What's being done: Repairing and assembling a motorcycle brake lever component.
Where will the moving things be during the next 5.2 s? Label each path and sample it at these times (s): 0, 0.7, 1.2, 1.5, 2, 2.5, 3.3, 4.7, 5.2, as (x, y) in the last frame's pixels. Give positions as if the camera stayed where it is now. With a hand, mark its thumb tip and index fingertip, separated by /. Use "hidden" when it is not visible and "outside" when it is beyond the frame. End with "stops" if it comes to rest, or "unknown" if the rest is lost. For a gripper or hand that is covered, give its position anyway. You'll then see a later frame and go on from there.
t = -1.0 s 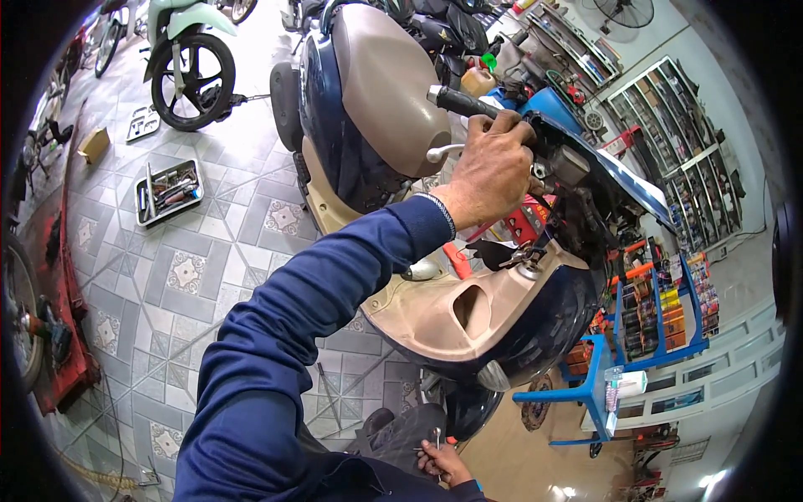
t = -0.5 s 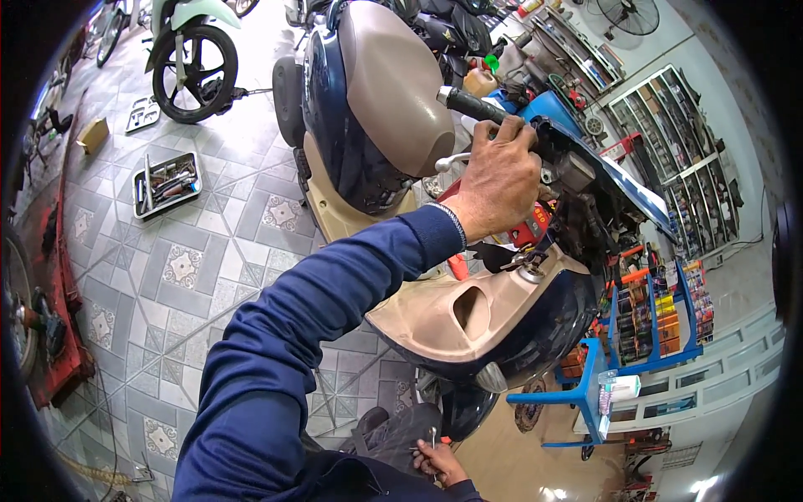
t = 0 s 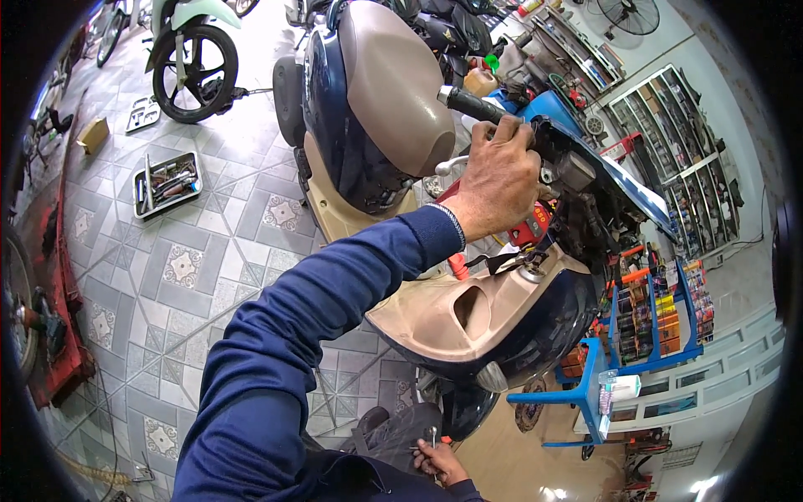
silver brake lever: (460, 161) (446, 180) (432, 395) (394, 408) (388, 404) (382, 397) (429, 447) (388, 461) (419, 478)
small metal wrench: (434, 447) (440, 449) (436, 445) (436, 445) (434, 444) (433, 444) (435, 434) (436, 443) (418, 457)
left hand: (531, 182)/(526, 169) (498, 191)/(494, 183) (430, 401)/(426, 399) (430, 432)/(429, 428) (440, 415)/(433, 412) (430, 411)/(425, 406) (437, 445)/(435, 438) (383, 426)/(414, 460) (400, 457)/(423, 443)
right hand: (421, 440)/(416, 454) (426, 444)/(422, 458) (422, 445)/(421, 461) (424, 453)/(422, 461) (421, 448)/(419, 455) (416, 444)/(416, 455) (415, 435)/(412, 431) (420, 445)/(412, 445) (402, 465)/(394, 459)

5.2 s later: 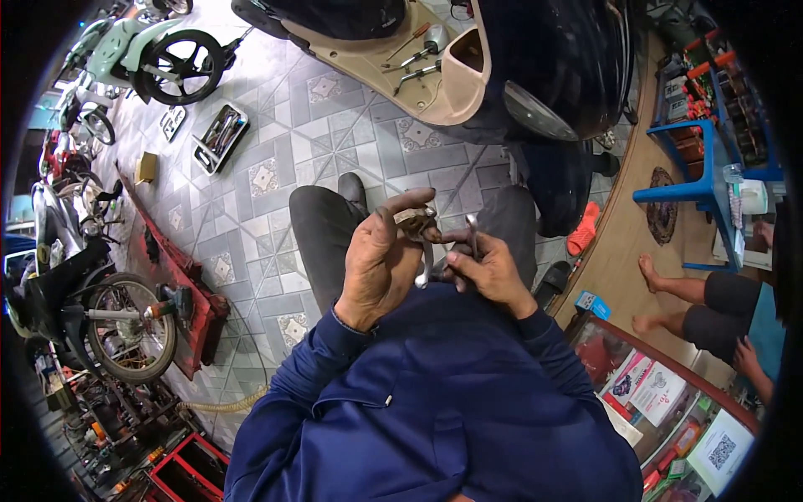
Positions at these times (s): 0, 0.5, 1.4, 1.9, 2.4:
silver brake lever: (425, 247) (424, 247) (427, 242) (431, 211) (410, 221)
small metal wrench: (474, 241) (487, 208) (514, 203) (518, 226) (519, 223)
left hand: (371, 209)/(427, 198) (367, 197)/(418, 190) (392, 183)/(435, 200) (404, 192)/(440, 202) (383, 185)/(420, 205)
right hand: (451, 253)/(444, 247) (456, 218)/(450, 209) (484, 219)/(482, 212) (508, 229)/(506, 233) (508, 227)/(506, 232)

